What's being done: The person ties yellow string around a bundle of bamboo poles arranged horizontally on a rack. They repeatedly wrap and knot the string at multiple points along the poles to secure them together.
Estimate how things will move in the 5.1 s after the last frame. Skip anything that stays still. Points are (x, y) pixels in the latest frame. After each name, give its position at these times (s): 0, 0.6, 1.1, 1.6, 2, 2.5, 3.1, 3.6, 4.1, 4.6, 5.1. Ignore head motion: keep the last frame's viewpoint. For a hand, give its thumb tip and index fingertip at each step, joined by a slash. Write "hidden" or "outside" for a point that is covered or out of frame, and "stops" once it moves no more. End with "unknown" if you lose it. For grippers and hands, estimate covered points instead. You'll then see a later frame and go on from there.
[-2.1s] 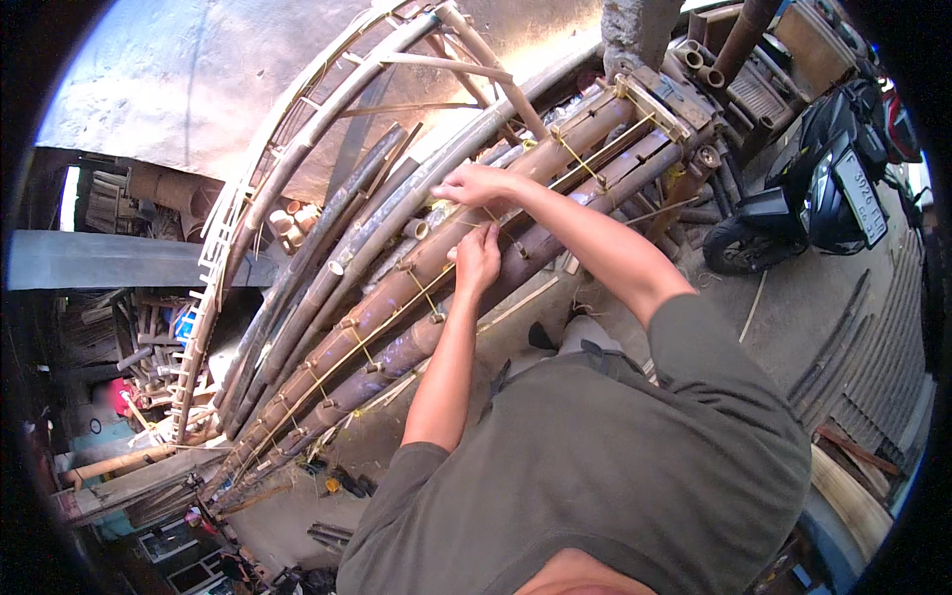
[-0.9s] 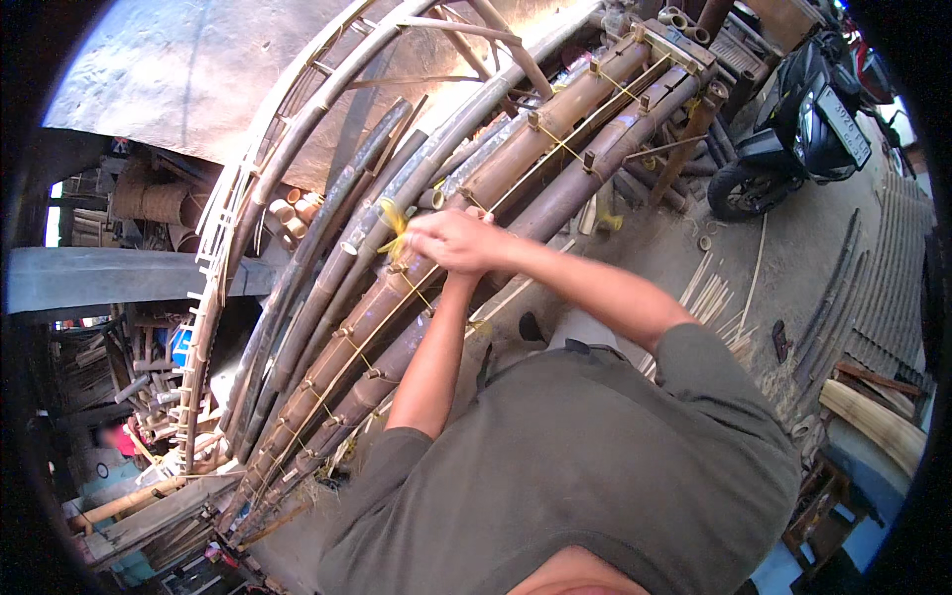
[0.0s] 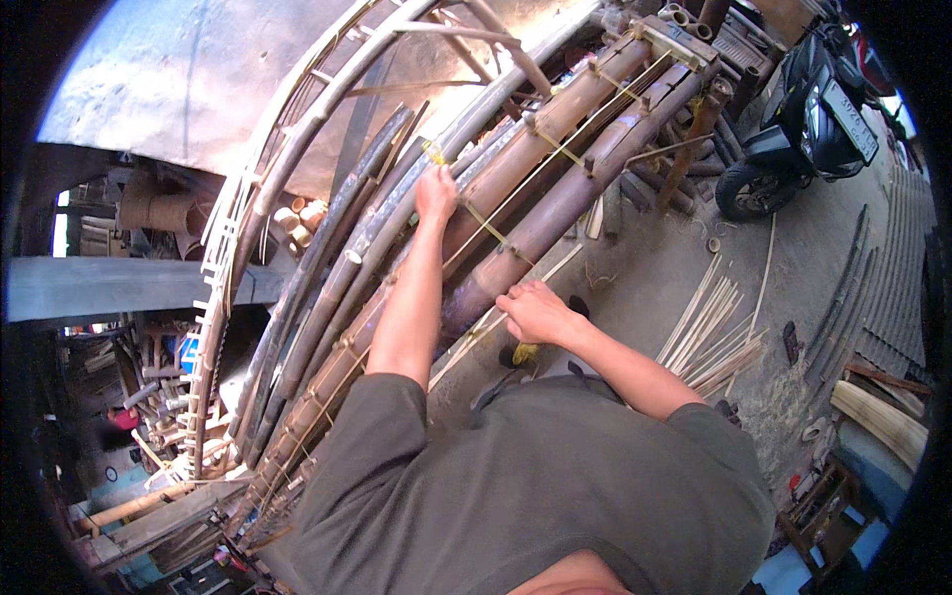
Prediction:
yellow string bundle: (433, 152) (444, 185) hidden hidden hidden hidden hidden hidden hidden hidden hidden
yellow string bundle: hidden (325, 324) (372, 286) (322, 294) (373, 278) (373, 278) hidden hidden hidden hidden hidden
yellow string bundle: hidden hidden hidden hidden (323, 399) (340, 382) (345, 284) hidden hidden hidden hidden
yellow string bundle: hidden hidden hidden hidden hidden hidden hidden (268, 421) (303, 425) (322, 328) hidden
yellow string bundle: hidden hidden hidden hidden hidden hidden hidden hidden (309, 475) (355, 448) (280, 512)
left hand: (447, 166)/(439, 169) (422, 284)/(425, 273) (408, 276)/(416, 281) (359, 265)/(362, 258) (372, 349)/(373, 339) (364, 348)/(372, 343) (340, 300)/(338, 294) (340, 388)/(334, 375) (329, 388)/(337, 386) (305, 347)/(306, 336) (315, 420)/(316, 411)
right hand: (506, 319)/(509, 311) (356, 302)/(380, 299) (440, 371)/(459, 370) (409, 418)/(406, 410) (320, 382)/(330, 385) (332, 367)/(346, 375) (391, 435)/(393, 424) (289, 420)/(300, 419) (344, 452)/(359, 447) (364, 432)/(358, 429) (254, 463)/(260, 461)

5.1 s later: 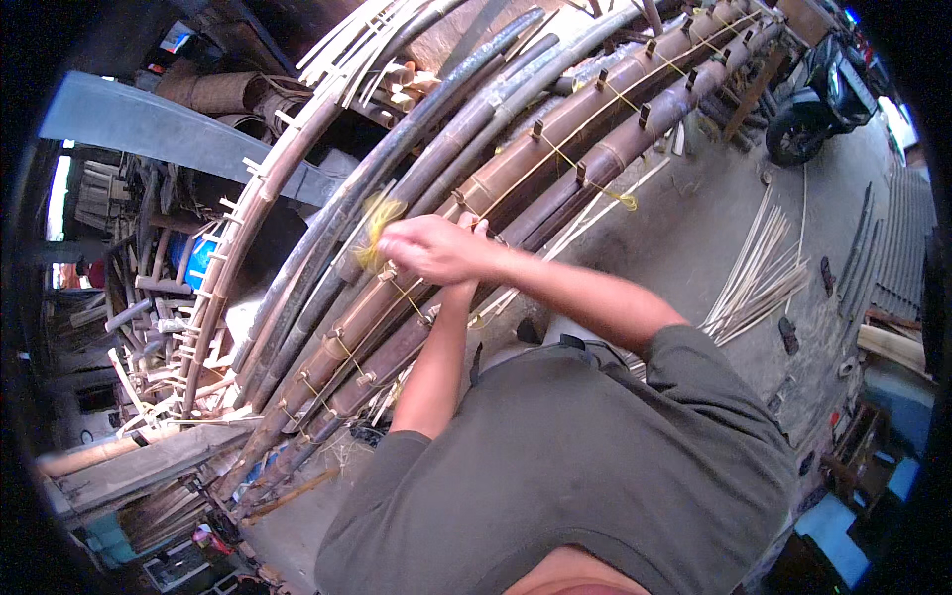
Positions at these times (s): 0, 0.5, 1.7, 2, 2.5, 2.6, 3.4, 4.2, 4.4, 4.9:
yellow string bundle: (375, 238) (405, 289) (450, 191) (450, 191) (450, 191) (450, 191) hidden hidden hidden hidden
yellow string bundle: hidden hidden (276, 251) (334, 308) (377, 241) (353, 200) hidden hidden hidden hidden
yellow string bundle: hidden hidden hidden hidden hidden hidden (240, 424) (334, 303) (309, 284) hidden
yellow string bundle: hidden hidden hidden hidden hidden hidden hidden (376, 429) (381, 435) (386, 400)
left hand: (487, 223)/(482, 217) (476, 218)/(479, 223) (418, 286)/(415, 280) (411, 283)/(416, 284) (369, 233)/(382, 235) (366, 225)/(372, 224) (361, 345)/(360, 338) (332, 307)/(343, 308) (332, 274)/(334, 272) (331, 388)/(330, 380)
right hand: (407, 242)/(405, 253) (504, 306)/(526, 302) (318, 320)/(330, 324) (357, 257)/(379, 253) (438, 365)/(460, 364) (447, 363)/(465, 360) (250, 418)/(260, 413) (373, 405)/(391, 406) (383, 412)/(396, 408) (349, 398)/(344, 403)

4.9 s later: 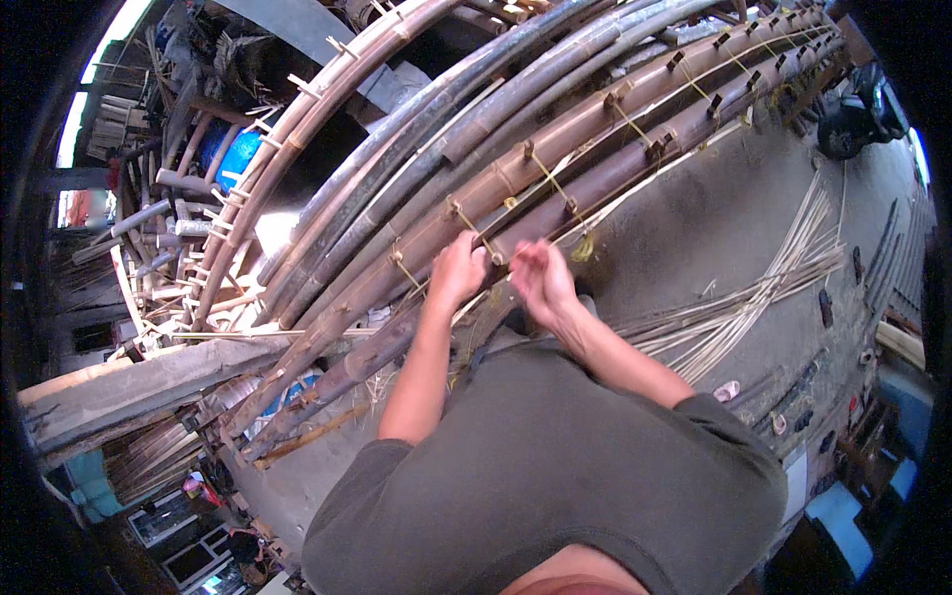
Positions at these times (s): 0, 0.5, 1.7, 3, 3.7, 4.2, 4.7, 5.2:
long thin bamboo strip: hidden hidden hidden hidden hidden hidden (721, 322) (827, 315)
yellow string bundle: hidden (320, 169) (455, 180) hidden hidden hidden hidden hidden
left hand: (479, 245)/(474, 238) (477, 235)/(480, 235) (407, 186)/(403, 181) (420, 281)/(426, 279) (490, 142)/(486, 123) (690, 338)/(694, 326) (673, 336)/(687, 328) (718, 293)/(707, 279)
right hand: (525, 247)/(515, 254) (318, 210)/(339, 205) (476, 340)/(460, 317) (437, 355)/(458, 353) (604, 295)/(598, 289) (709, 308)/(704, 309) (714, 323)/(710, 326) (812, 316)/(807, 315)

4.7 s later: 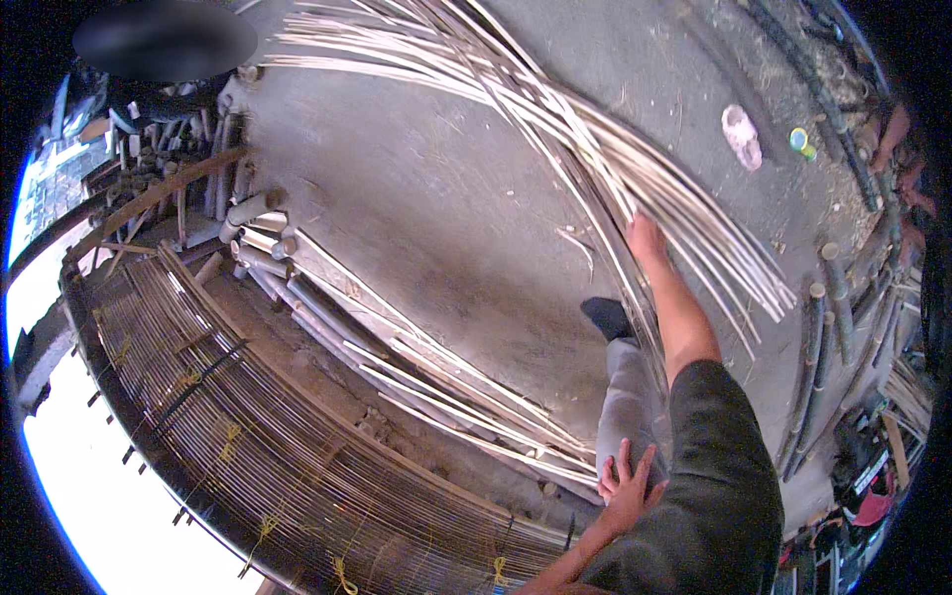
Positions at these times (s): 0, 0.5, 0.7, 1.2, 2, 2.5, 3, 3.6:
long thin bamboo strip: (625, 201) (560, 206) hidden (255, 588) (118, 478) (84, 374) (101, 409) (99, 402)
left hand: (657, 477)/(650, 447) (584, 511)/(567, 481) (404, 559)/(371, 536) outside (148, 506)/(155, 500) (99, 368)/(105, 366) (97, 359)/(100, 357) (95, 356)/(101, 352)
right hand: (631, 222)/(636, 220) (598, 283)/(597, 277) (140, 496)/(163, 482) outside (111, 406)/(121, 408) (88, 300)/(96, 302) (84, 327)/(90, 331) (93, 394)/(99, 381)

